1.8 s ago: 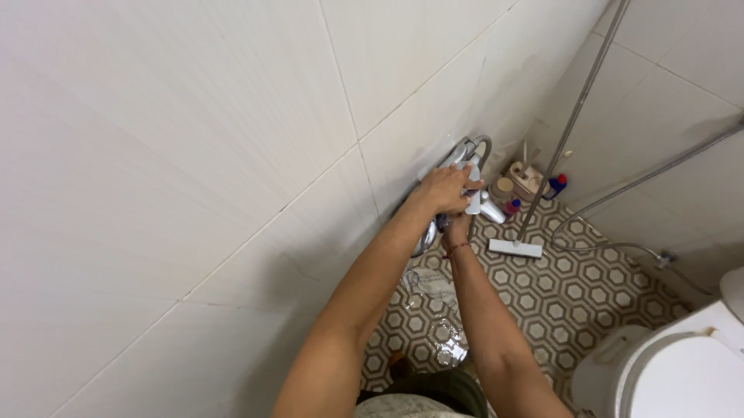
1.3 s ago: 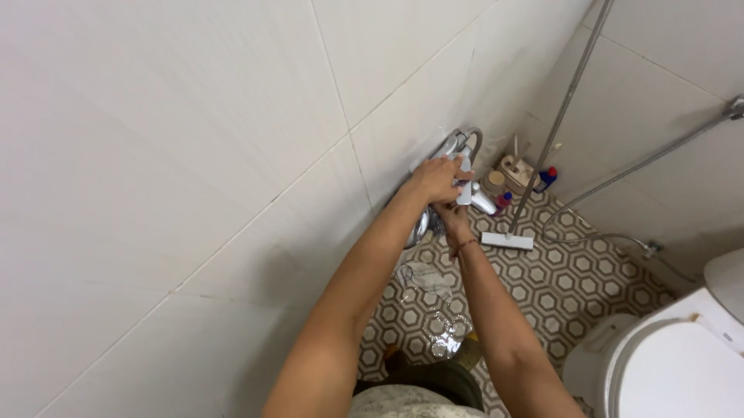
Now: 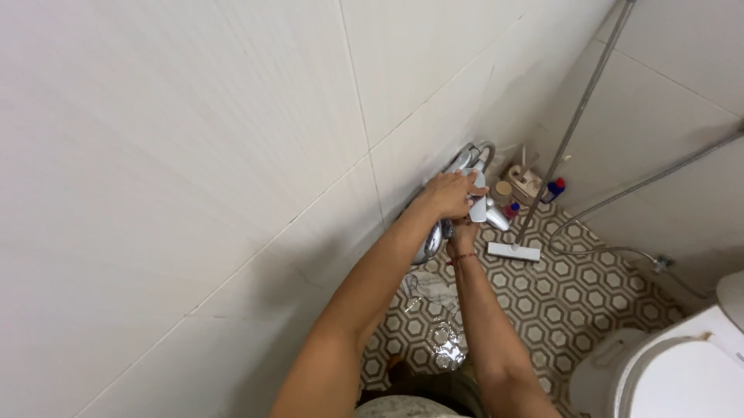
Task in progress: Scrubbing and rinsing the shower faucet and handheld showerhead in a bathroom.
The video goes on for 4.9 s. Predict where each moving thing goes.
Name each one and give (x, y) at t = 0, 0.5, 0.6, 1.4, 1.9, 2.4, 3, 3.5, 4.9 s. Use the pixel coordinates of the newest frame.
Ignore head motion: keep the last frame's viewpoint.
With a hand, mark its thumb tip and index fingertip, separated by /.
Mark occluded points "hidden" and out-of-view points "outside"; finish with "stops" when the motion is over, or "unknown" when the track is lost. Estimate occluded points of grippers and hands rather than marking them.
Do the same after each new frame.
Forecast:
gray steel wool scrubber: (448, 230) (466, 283) (471, 263) (449, 231) (454, 224) (450, 214) (463, 218) (445, 222) (452, 226)
left hand: (469, 206)/(481, 181) (467, 225)/(473, 202) (468, 267)/(462, 245) (433, 220)/(424, 223) (434, 204)/(433, 204) (432, 201)/(430, 198) (448, 208)/(439, 205) (444, 208)/(438, 207) (437, 206)/(432, 209)
right hand: (458, 208)/(462, 202) (466, 256)/(464, 252) (469, 264)/(467, 252) (497, 214)/(493, 192) (469, 213)/(466, 195) (461, 201)/(457, 185) (472, 208)/(465, 190) (472, 220)/(467, 199) (463, 218)/(454, 198)

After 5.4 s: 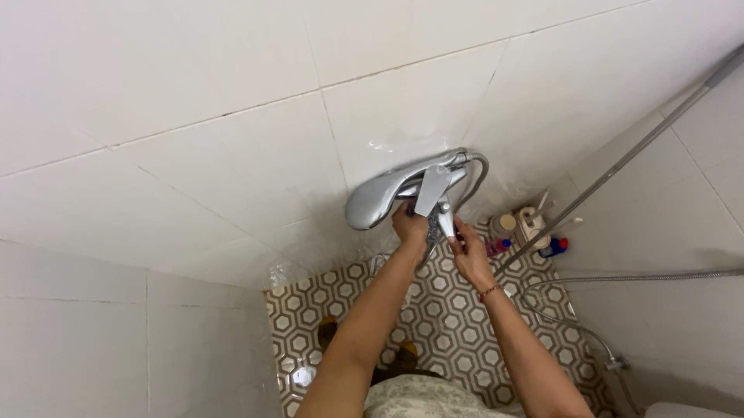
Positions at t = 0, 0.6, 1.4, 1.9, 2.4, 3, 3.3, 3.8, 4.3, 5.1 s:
gray steel wool scrubber: (431, 230) (427, 231) (440, 265) (471, 248) (449, 239) (446, 242) (447, 241) (447, 239) (448, 237) (443, 230)
left hand: (430, 208)/(426, 208) (423, 212)/(422, 211) (441, 250)/(438, 249) (434, 229)/(429, 228) (437, 221)/(431, 219) (437, 217)/(432, 218) (437, 216)/(431, 216) (438, 216)/(432, 217) (439, 216)/(432, 214) (436, 213)/(429, 212)
right hand: (450, 237)/(453, 214) (448, 239)/(451, 215) (451, 259)/(454, 236) (479, 240)/(484, 228) (456, 226)/(460, 218) (453, 235)/(453, 221) (455, 235)/(454, 221) (456, 236)/(453, 225) (460, 224)/(459, 219) (453, 216)/(454, 211)

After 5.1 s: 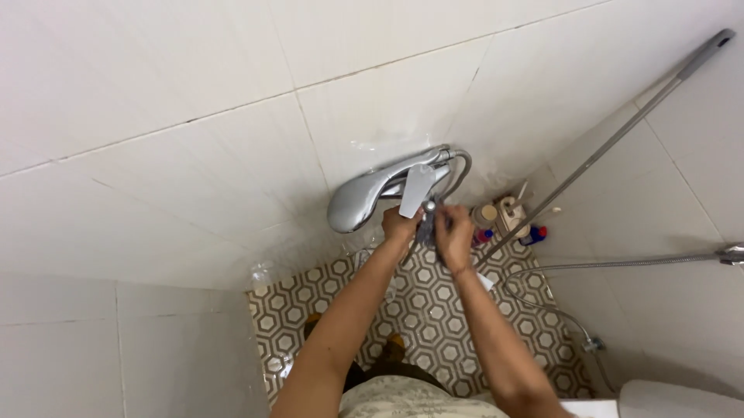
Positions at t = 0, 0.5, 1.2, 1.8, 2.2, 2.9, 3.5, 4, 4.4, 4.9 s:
gray steel wool scrubber: (429, 228) (431, 233) (444, 244) (440, 254) (423, 258) (439, 260) (429, 240) (429, 229) (431, 229) (428, 222)
left hand: (423, 210)/(417, 208) (421, 212)/(415, 211) (423, 212)/(416, 212) (425, 220)/(419, 219) (423, 219)/(411, 216) (421, 220)/(418, 216) (417, 218)/(418, 221) (414, 215)/(416, 217) (415, 220)/(415, 218) (410, 220)/(406, 216)
right hand: (439, 213)/(441, 208) (439, 213)/(440, 208) (444, 231)/(432, 234) (442, 233)/(429, 239) (447, 223)/(420, 222) (443, 226)/(432, 231) (447, 221)/(442, 215) (430, 216)/(434, 209) (432, 212)/(430, 211) (420, 202)/(410, 209)

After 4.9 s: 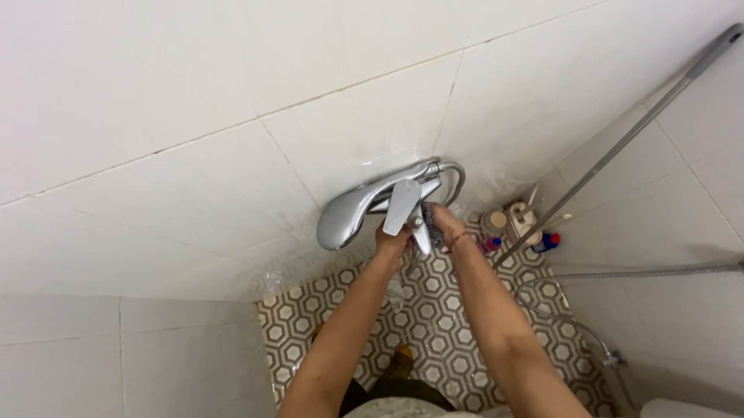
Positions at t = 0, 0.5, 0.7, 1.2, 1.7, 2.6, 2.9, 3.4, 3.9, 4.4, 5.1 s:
gray steel wool scrubber: (431, 226) (437, 239) (443, 244) (452, 251) (439, 239) (437, 237) (438, 239) (437, 238) (433, 235) (460, 243) (419, 271)
right hand: (424, 206)/(413, 214) (427, 215)/(419, 216) (436, 226)/(425, 223) (440, 226)/(432, 222) (429, 218)/(421, 218) (433, 226)/(423, 221) (428, 220)/(418, 219) (437, 231)/(424, 228) (424, 219)/(413, 219) (471, 238)/(468, 232) (426, 265)/(427, 251)

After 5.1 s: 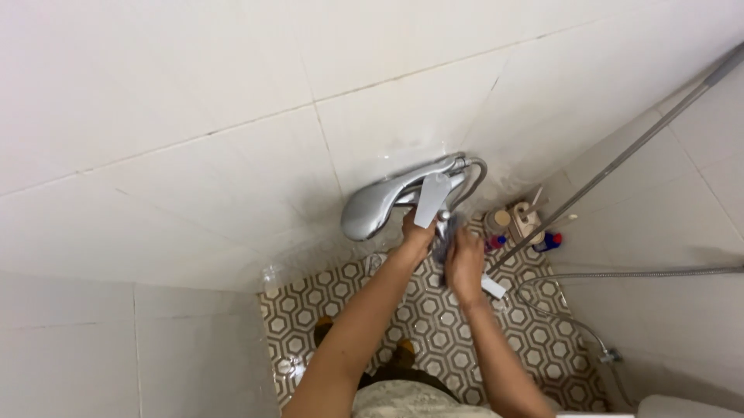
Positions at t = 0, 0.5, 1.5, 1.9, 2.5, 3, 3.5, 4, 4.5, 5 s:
gray steel wool scrubber: (446, 242) (443, 227) (438, 254) (445, 254) (443, 251) (446, 227) (438, 214) (436, 243) (424, 239) (430, 262)
left hand: (437, 213)/(434, 205) (438, 210)/(433, 203) (443, 211)/(432, 205) (445, 211)/(430, 201) (445, 208)/(433, 204) (437, 205)/(439, 204) (431, 200)/(434, 195) (426, 204)/(425, 197) (422, 200)/(420, 200) (430, 225)/(426, 220)
right hand: (454, 235)/(455, 222) (451, 224)/(453, 213) (448, 238)/(435, 229) (453, 242)/(440, 237) (453, 242)/(441, 237) (447, 234)/(466, 219) (432, 220)/(453, 206) (428, 223)/(446, 216) (440, 231)/(432, 223) (445, 253)/(434, 244)

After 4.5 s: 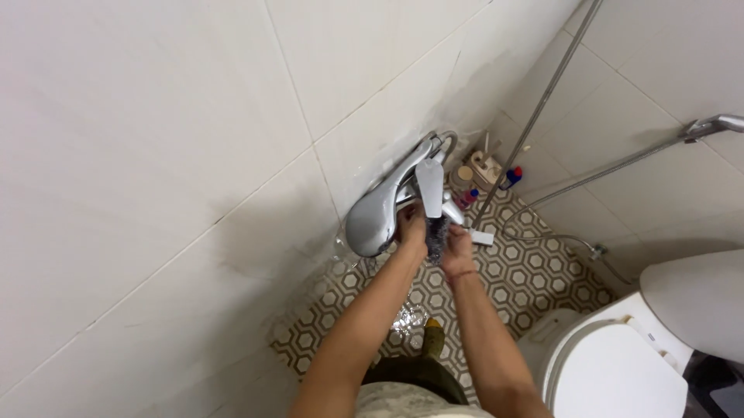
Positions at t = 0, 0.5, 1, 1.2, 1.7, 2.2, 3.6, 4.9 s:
gray steel wool scrubber: (437, 237) (456, 254) (426, 235) (436, 229) (431, 225) (434, 222) (427, 226) (422, 225)
left hand: (419, 204)/(416, 204) (444, 222)/(433, 219) (416, 230)/(415, 223) (421, 213)/(416, 207) (420, 204)/(420, 202) (416, 200)/(416, 198) (412, 201)/(412, 197) (405, 200)/(407, 201)
right hand: (447, 223)/(437, 220) (463, 240)/(449, 237) (465, 213)/(459, 208) (444, 206)/(439, 190) (439, 204)/(439, 192) (440, 209)/(438, 196) (437, 213)/(433, 189) (431, 214)/(427, 189)

